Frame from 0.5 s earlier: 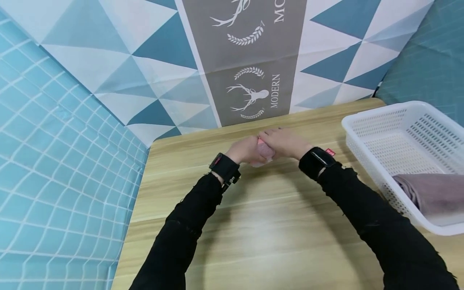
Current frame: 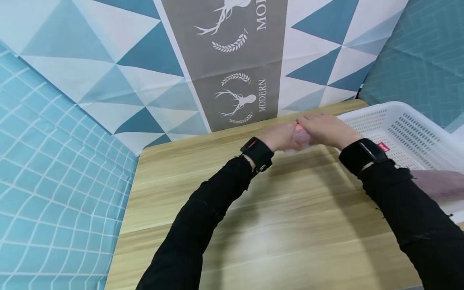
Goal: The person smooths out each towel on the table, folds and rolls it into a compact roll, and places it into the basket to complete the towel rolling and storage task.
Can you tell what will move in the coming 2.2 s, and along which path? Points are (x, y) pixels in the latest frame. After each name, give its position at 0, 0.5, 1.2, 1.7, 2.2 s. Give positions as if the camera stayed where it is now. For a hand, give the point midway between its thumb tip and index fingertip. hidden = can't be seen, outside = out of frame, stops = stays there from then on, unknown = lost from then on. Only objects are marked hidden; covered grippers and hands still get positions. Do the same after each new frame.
rolled pink towel: (301, 136) (351, 129) (390, 147) (385, 158) hidden
left hand: (301, 137) (350, 134) (381, 160) (370, 168) (376, 167)
right hand: (302, 134) (352, 132) (392, 152) (383, 160) (378, 162)

